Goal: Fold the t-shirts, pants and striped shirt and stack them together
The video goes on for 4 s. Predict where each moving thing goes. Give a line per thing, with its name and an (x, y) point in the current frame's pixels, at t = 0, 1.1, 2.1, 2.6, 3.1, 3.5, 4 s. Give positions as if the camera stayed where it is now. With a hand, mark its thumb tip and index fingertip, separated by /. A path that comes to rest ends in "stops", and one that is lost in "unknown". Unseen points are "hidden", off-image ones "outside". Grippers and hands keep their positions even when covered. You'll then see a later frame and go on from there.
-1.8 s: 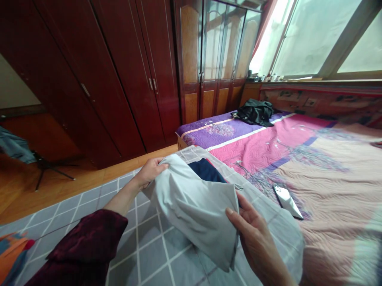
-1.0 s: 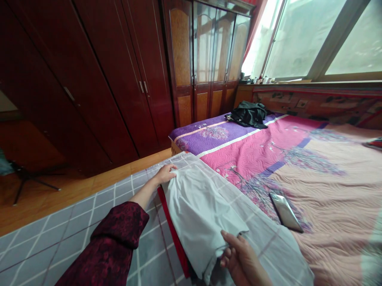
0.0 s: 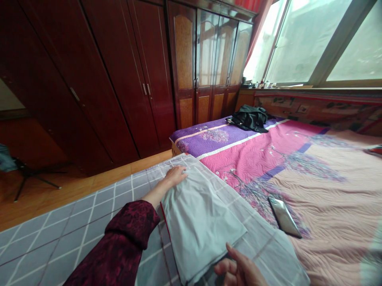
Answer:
left hand: (187, 175)/(187, 172) (188, 182)/(187, 172) (145, 202)/(142, 186) outside outside outside outside
right hand: (223, 242)/(220, 259) (185, 179)/(187, 172) unknown

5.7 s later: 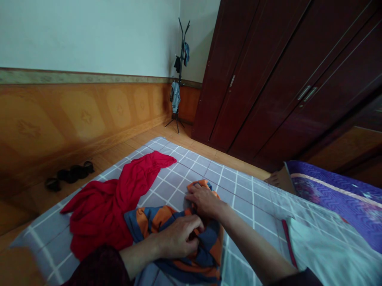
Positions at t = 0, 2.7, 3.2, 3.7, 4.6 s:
orange and blue striped shirt: (185, 234) (221, 267) (220, 262) (216, 260) (221, 262)
left hand: (193, 241)/(203, 235) (169, 221)/(181, 205) (179, 222)/(183, 226) (171, 235)/(185, 236) (185, 208)/(185, 207)

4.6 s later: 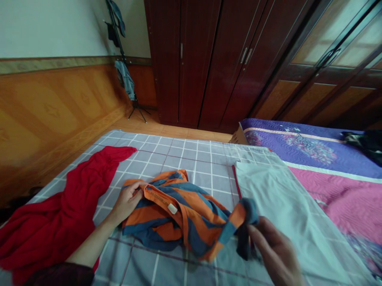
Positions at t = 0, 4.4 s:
orange and blue striped shirt: (182, 214) (176, 189)
left hand: (145, 188)/(149, 187) (150, 147)/(149, 147)
right hand: (243, 225)/(239, 224) (217, 151)/(217, 153)

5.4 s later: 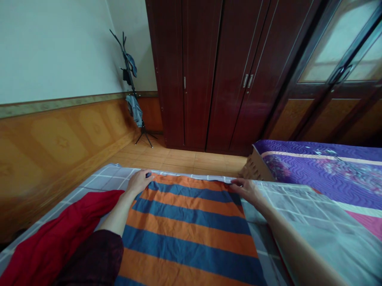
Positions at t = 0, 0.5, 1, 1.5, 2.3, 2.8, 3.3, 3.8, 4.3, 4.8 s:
orange and blue striped shirt: (185, 246) (189, 247) (189, 245) (188, 247) (189, 247) (181, 242) (185, 244) (189, 245) (187, 258) (181, 267)
left hand: (153, 176)/(153, 174) (145, 174)/(145, 177) (147, 178)/(145, 182) stops
right hand: (231, 185)/(230, 184) (234, 183)/(236, 185) (238, 177)/(239, 183) (238, 184)/(238, 186) (243, 177)/(243, 180) (240, 181)/(240, 183) (239, 188)/(241, 189) (244, 176)/(244, 181) (235, 180)/(233, 177) (220, 189)/(220, 186)

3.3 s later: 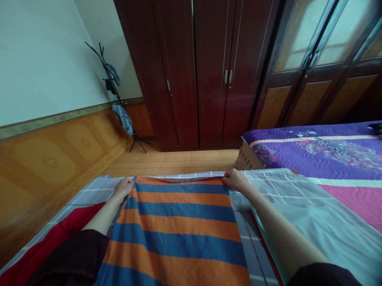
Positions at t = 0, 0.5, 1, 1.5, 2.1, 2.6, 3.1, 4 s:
orange and blue striped shirt: (178, 242) (182, 243) (179, 256) (175, 265) (176, 262) (174, 259) (177, 259) (167, 285)
left hand: (136, 181)/(135, 186) (137, 177)/(134, 180) (117, 207)/(117, 206) (69, 283)/outside (64, 282)/outside (136, 212)/(130, 197) (130, 207)/(126, 196) outside
right hand: (224, 180)/(225, 181) (226, 168)/(227, 173) (219, 173)/(217, 170) (206, 184)/(207, 181) stops

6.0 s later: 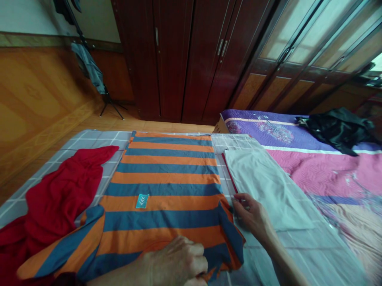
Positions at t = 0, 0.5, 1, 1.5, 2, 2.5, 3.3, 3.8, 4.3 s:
left hand: outside/(195, 276) (205, 285)/(197, 274) (205, 283)/(198, 275) (202, 275)/(199, 271) (202, 275)/(200, 272) (207, 284)/(204, 280) (185, 207)/(190, 192) (180, 198)/(187, 193) (198, 245)/(201, 245)
right hand: (231, 201)/(230, 201) (235, 202)/(234, 202) (227, 208)/(223, 205) (230, 212)/(226, 210) (232, 214)/(226, 214) (230, 205)/(220, 189) (212, 189)/(213, 183) (209, 182)/(210, 183) (216, 189)/(220, 193)

